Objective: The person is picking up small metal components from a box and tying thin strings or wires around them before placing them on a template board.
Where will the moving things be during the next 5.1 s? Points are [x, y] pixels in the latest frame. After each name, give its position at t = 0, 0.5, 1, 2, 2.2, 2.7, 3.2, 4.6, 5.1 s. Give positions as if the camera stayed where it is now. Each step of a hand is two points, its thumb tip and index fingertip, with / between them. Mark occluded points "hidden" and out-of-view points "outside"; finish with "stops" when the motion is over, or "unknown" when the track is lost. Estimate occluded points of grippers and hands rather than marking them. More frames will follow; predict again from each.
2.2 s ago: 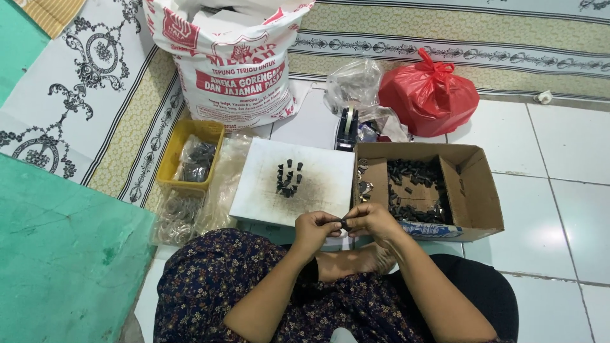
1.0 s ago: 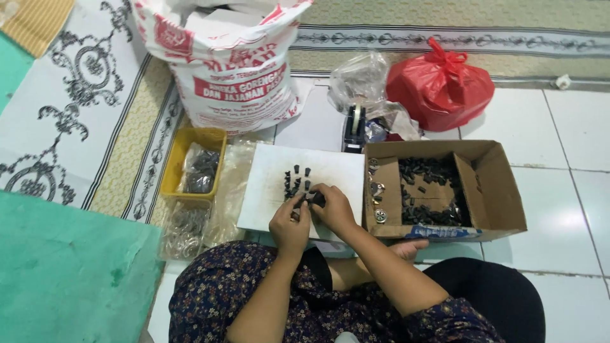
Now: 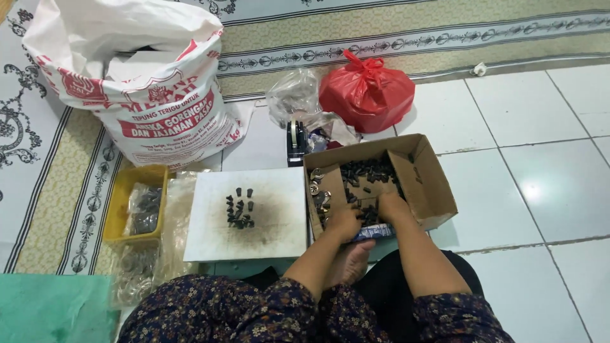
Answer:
small black component: hidden [368, 202] [368, 196] [332, 219] [315, 232] [309, 231] [314, 237] [314, 237] [305, 236]
left hand: [360, 220]/[360, 214] [365, 214]/[360, 200] [367, 199]/[363, 195] [330, 222]/[328, 219] [310, 230]/[311, 224] [306, 231]/[307, 226] [309, 238]/[310, 234] [308, 239]/[309, 235] [302, 236]/[304, 234]
right hand: [384, 206]/[384, 208] [375, 205]/[377, 198] [368, 193]/[368, 194] [344, 205]/[342, 203] [343, 204]/[343, 199] [309, 225]/[309, 224] [315, 236]/[317, 233] [315, 235]/[316, 232] [307, 234]/[308, 231]

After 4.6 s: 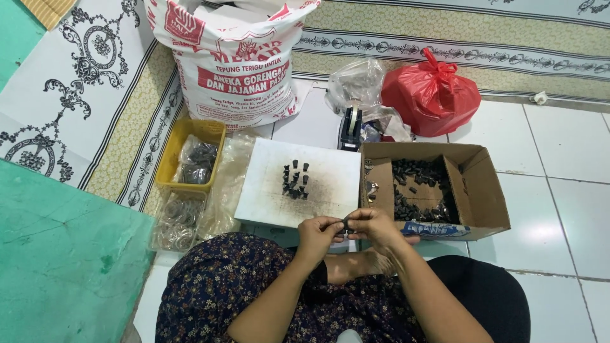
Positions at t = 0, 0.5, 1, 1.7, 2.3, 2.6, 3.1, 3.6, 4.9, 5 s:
small black component: [345, 225] [338, 222] [322, 186] hidden hidden hidden hidden hidden hidden hidden
small black component: hidden hidden hidden hidden hidden [407, 207] [402, 197] [399, 201] [362, 224] [361, 226]
left hand: [340, 225]/[341, 222] [335, 221]/[338, 220] [311, 194]/[315, 182] [328, 204]/[334, 191] [403, 216]/[402, 210] [407, 217]/[400, 207] [403, 201]/[400, 197] [404, 205]/[399, 204] [356, 224]/[357, 225] [354, 226]/[356, 227]
right hand: [346, 224]/[347, 221] [339, 221]/[340, 218] [326, 192]/[328, 184] [368, 192]/[366, 182] [420, 209]/[418, 207] [413, 207]/[414, 202] [406, 197]/[409, 197] [401, 199]/[399, 196] [367, 226]/[367, 221] [364, 227]/[365, 224]

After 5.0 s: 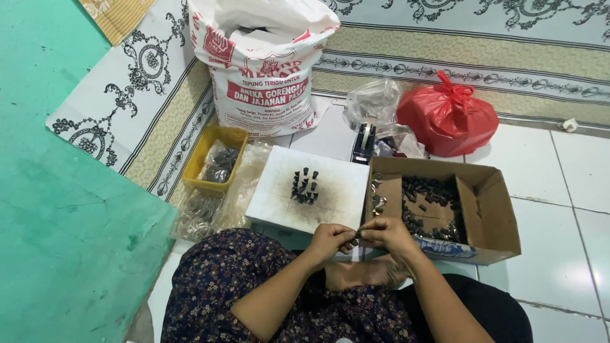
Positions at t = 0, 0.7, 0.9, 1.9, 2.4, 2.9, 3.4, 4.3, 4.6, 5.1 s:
small black component: [358, 234] [358, 242] [356, 228] [331, 189] hidden hidden hidden hidden hidden hidden
small black component: hidden hidden hidden hidden hidden hidden [424, 214] [411, 221] [402, 220] [365, 234]
left hand: [352, 234]/[354, 235] [355, 240]/[355, 242] [351, 229]/[352, 232] [323, 201]/[324, 192] [383, 213]/[386, 205] [422, 233]/[412, 233] [417, 222]/[425, 209] [408, 224]/[406, 222] [396, 225]/[393, 221] [358, 234]/[362, 233]
right hand: [360, 235]/[362, 232] [358, 240]/[360, 236] [359, 230]/[358, 226] [330, 196]/[327, 185] [437, 221]/[438, 217] [426, 226]/[424, 229] [421, 222]/[420, 216] [410, 220]/[410, 220] [405, 218]/[405, 215] [370, 234]/[368, 231]

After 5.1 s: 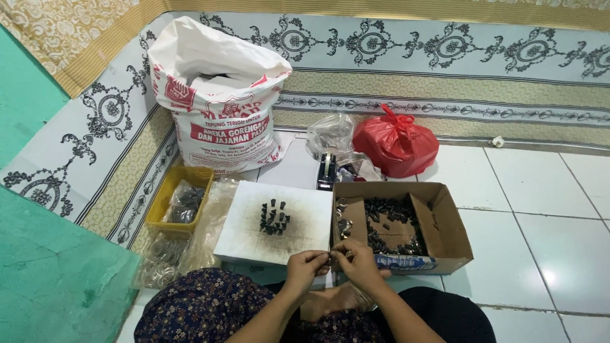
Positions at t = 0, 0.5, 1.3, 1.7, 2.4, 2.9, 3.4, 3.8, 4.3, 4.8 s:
small black component: [331, 256] [330, 267] [322, 253] [303, 222] [287, 211] stops
left hand: [325, 257]/[329, 256] [327, 271]/[330, 270] [322, 261]/[325, 257] [300, 230]/[299, 226] [313, 247]/[312, 241] [371, 249]/[373, 246] [375, 254]/[377, 246] [374, 251]/[375, 239] [376, 242]/[377, 237] [371, 251]/[369, 253]
right hand: [337, 255]/[334, 254] [336, 269]/[334, 265] [330, 266]/[326, 255] [310, 229]/[312, 221] [337, 210]/[334, 196] [389, 252]/[390, 252] [388, 250]/[389, 248] [393, 241]/[394, 245] [387, 242]/[388, 235] [395, 245]/[394, 245]

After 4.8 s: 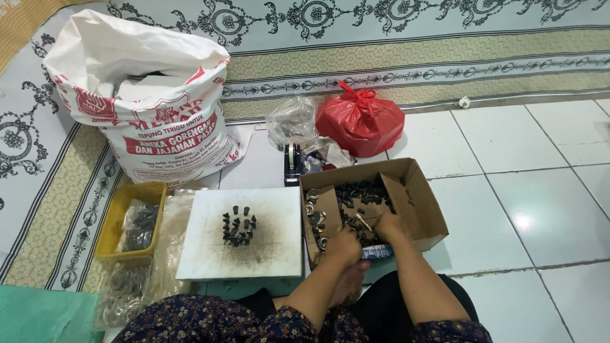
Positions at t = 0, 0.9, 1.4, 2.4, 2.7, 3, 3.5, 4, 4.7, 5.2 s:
left hand: [355, 240]/[353, 242] [360, 242]/[359, 235] [356, 233]/[353, 228] [350, 225]/[344, 217] [349, 223]/[344, 218] [348, 229]/[344, 225] [349, 242]/[347, 238] [351, 237]/[347, 231] [353, 231]/[347, 225] [345, 239]/[341, 234]
right hand: [379, 227]/[379, 228] [375, 235]/[378, 232] [361, 230]/[361, 230] [356, 219]/[355, 217] [357, 216]/[358, 211] [362, 215]/[365, 215] [350, 220]/[346, 215] [350, 221]/[354, 212] [355, 224]/[358, 220] [351, 230]/[351, 227]

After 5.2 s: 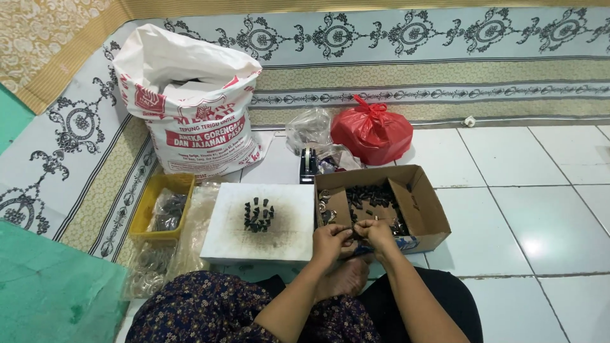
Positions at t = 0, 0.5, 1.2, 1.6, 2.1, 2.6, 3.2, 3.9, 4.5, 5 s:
small black component: [354, 232] [327, 235] [307, 260] [316, 267] [317, 267] [314, 254] [314, 254] [290, 213] [285, 203] hidden
left hand: [349, 232]/[347, 229] [324, 236]/[326, 235] [304, 262]/[306, 260] [311, 270]/[312, 266] [312, 269]/[312, 267] [307, 251]/[307, 253] [313, 256]/[309, 251] [275, 223]/[275, 214] [274, 207]/[278, 195] [345, 226]/[346, 219]
right hand: [356, 227]/[356, 225] [328, 232]/[328, 228] [311, 260]/[309, 258] [322, 267]/[318, 263] [321, 266]/[319, 264] [317, 258]/[316, 251] [315, 254]/[316, 252] [291, 218]/[294, 213] [284, 207]/[281, 199] [372, 226]/[374, 223]

